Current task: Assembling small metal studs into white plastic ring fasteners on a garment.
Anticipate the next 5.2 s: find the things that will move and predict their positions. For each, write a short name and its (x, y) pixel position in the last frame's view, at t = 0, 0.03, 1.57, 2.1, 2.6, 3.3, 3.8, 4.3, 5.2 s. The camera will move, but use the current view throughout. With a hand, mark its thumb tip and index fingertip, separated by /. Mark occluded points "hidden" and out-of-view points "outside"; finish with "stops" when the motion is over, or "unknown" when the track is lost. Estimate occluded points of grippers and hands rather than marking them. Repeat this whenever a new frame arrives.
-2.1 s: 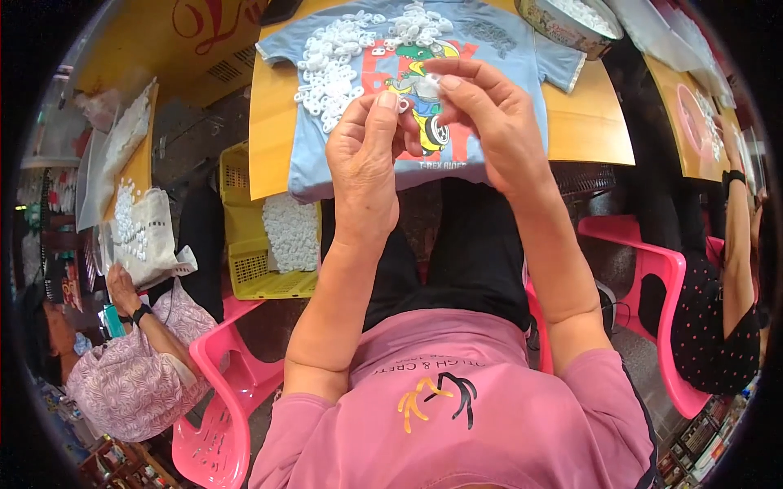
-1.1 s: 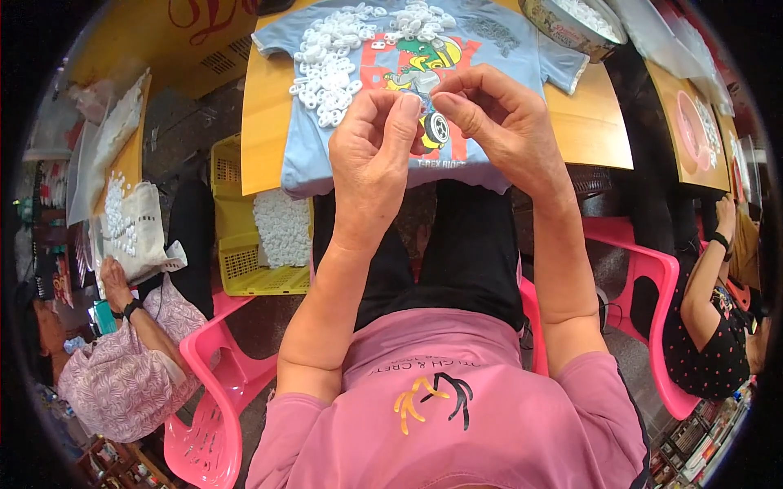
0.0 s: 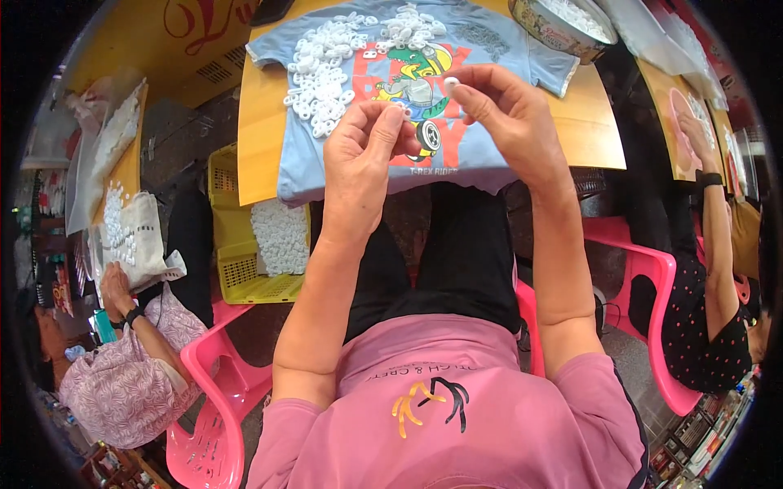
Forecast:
white plastic ring fastener: (405, 111) (406, 110) (475, 155) hidden hidden hidden (391, 101) (406, 105) (393, 103)
white plastic fastener cap: (451, 83) (448, 84) hidden hidden (450, 76) (427, 88) (416, 93) (425, 93) (411, 95)
left hand: (396, 106)/(403, 112) (399, 106)/(406, 112) (471, 163)/(465, 162) (479, 164)/(476, 161) (475, 155)/(472, 153) (396, 104)/(397, 103) (389, 106)/(391, 104) (406, 109)/(406, 114) (394, 107)/(398, 110)
right hand: (457, 91)/(450, 83) (453, 91)/(445, 84) (450, 77)/(430, 69) (449, 78)/(426, 73) (455, 76)/(436, 67) (443, 88)/(423, 75) (440, 91)/(419, 78) (444, 89)/(424, 77) (425, 102)/(414, 82)

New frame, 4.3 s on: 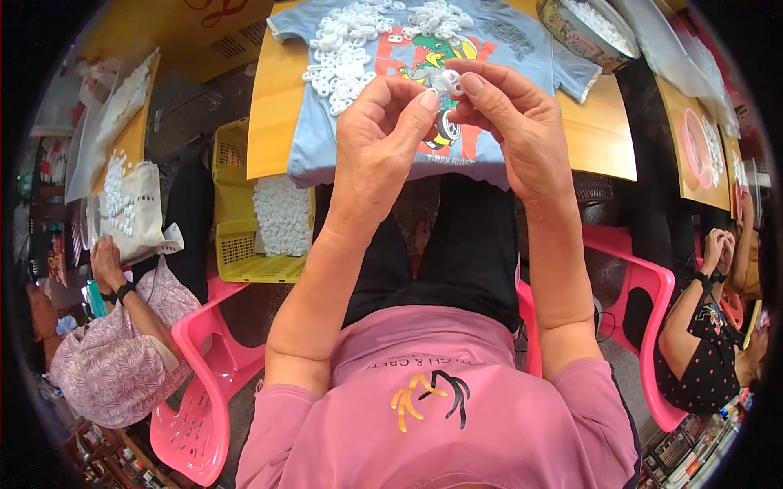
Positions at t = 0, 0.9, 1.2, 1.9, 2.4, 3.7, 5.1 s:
white plastic ring fastener: (433, 92) (420, 89) (422, 92) (422, 88) (430, 93) (433, 91) (409, 94)
left hand: (433, 95)/(431, 101) (421, 92)/(423, 96) (423, 98)/(424, 101) (423, 95)/(422, 100) (429, 98)/(424, 103) (431, 94)/(434, 97) (406, 100)/(404, 101)
right hand: (473, 80)/(454, 66) (452, 91)/(442, 70) (457, 89)/(448, 69) (448, 89)/(439, 68) (460, 87)/(446, 72) (454, 88)/(443, 70) (460, 85)/(438, 71)

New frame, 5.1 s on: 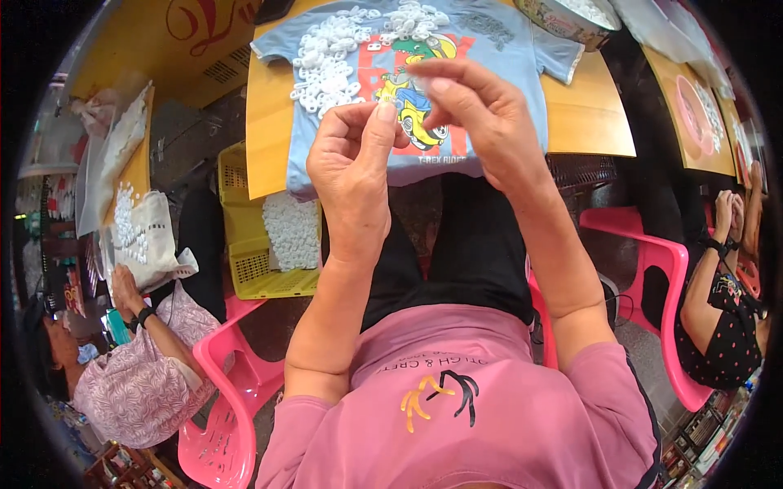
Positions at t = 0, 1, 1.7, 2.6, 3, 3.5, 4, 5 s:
white plastic fastener cap: (420, 83) (415, 79) (408, 84) (399, 87) (387, 102) (389, 106) hidden hidden
left hand: (386, 107)/(385, 108) (399, 103)/(401, 104) (398, 101)/(394, 105) (380, 103)/(387, 94) (369, 106)/(425, 90) (384, 119)/(432, 106) (269, 141)/(289, 115) (281, 205)/(285, 197)
right hand: (436, 84)/(414, 74) (434, 83)/(421, 66) (423, 93)/(417, 73) (415, 91)/(406, 72) (411, 102)/(412, 53) (410, 114)/(414, 53) (389, 148)/(368, 131) unknown

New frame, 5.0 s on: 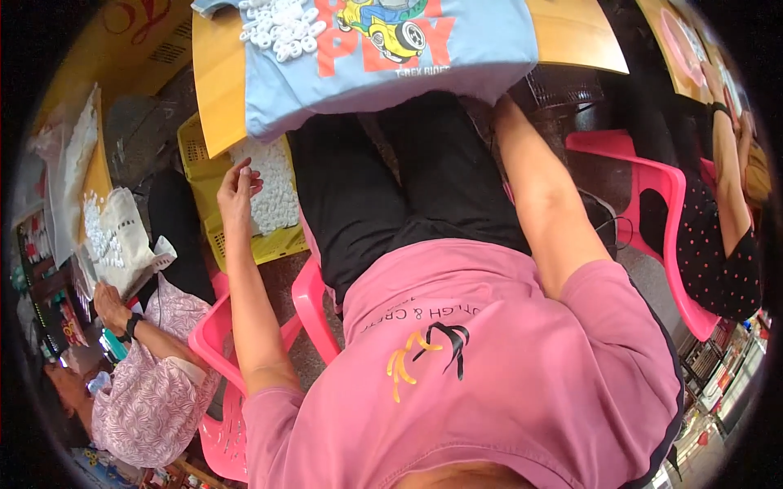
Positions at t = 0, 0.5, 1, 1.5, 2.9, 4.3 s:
left hand: (245, 166)/(249, 158) (253, 162)/(255, 149) (252, 160)/(250, 153) (231, 173)/(216, 169) outside outside

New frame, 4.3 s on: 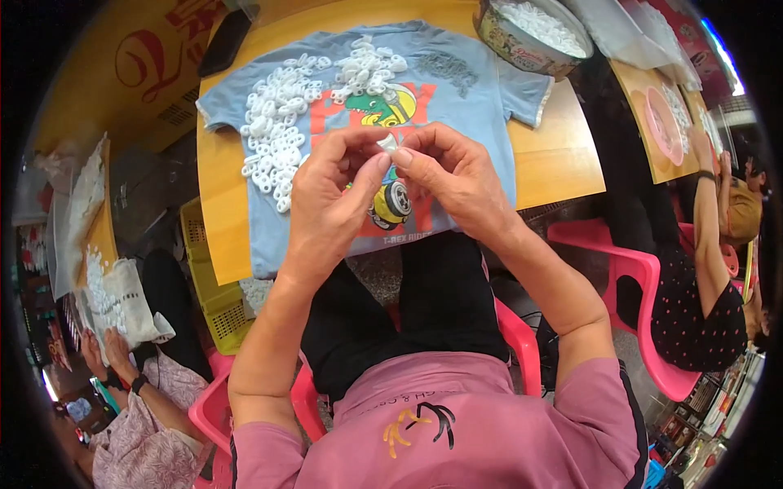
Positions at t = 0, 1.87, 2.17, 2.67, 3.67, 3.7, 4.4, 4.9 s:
white plastic ring fastener: (388, 144) (386, 135) (377, 133) (384, 131) (385, 132) (385, 132) (381, 129) (390, 133)
small metal stud: hidden hidden (456, 91) hidden hidden hidden (386, 123) (402, 129)
left hand: (386, 160)/(388, 142) (378, 136)/(384, 132) (376, 136)/(379, 128) (383, 137)/(382, 133) (389, 140)/(386, 137) (390, 140)/(386, 137) (382, 132)/(383, 134) (388, 135)/(390, 141)
right hand: (400, 154)/(395, 154) (470, 84)/(468, 80) (463, 92)/(456, 88) (402, 108)/(400, 118) (399, 115)/(395, 123) (400, 115)/(395, 123) (394, 117)/(390, 125) (417, 131)/(415, 115)

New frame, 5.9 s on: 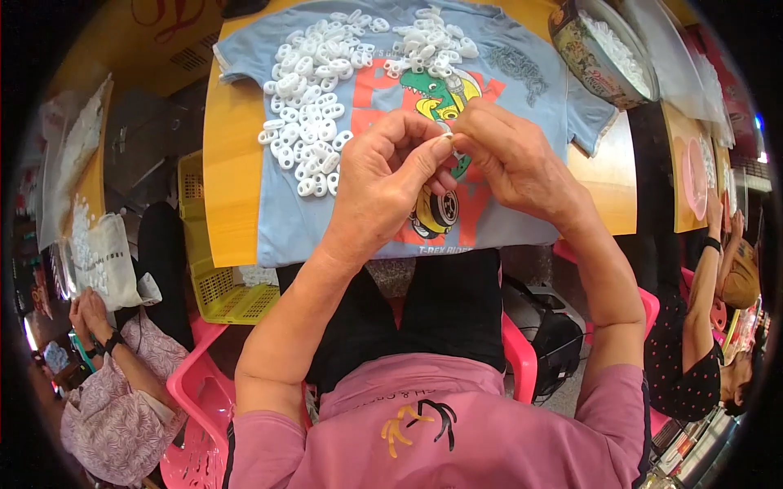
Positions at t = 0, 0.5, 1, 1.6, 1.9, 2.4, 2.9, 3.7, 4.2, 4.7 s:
white plastic ring fastener: (448, 137) (453, 139) (446, 122) (433, 110) (444, 115) (437, 113) (445, 118) (439, 113) (457, 131) (446, 121)
white plastic fastener cap: hidden hidden hidden (444, 57) (462, 90) (452, 108) (478, 109) (476, 121) (472, 112) (468, 113)
left hand: (449, 142)/(447, 144) (450, 140)/(451, 141) (444, 127)/(443, 128) (430, 114)/(431, 115) (439, 120)/(442, 112) (434, 122)/(434, 114) (440, 130)/(437, 122) (436, 118)/(439, 113) (450, 136)/(450, 124) (442, 128)/(438, 128)
right hand: (462, 147)/(466, 141) (467, 143)/(473, 140) (461, 119)/(468, 120) (451, 60)/(457, 54) (474, 96)/(466, 92) (464, 110)/(452, 90) (498, 101)/(474, 91) (489, 122)/(473, 101) (488, 116)/(474, 92) (482, 125)/(473, 100)

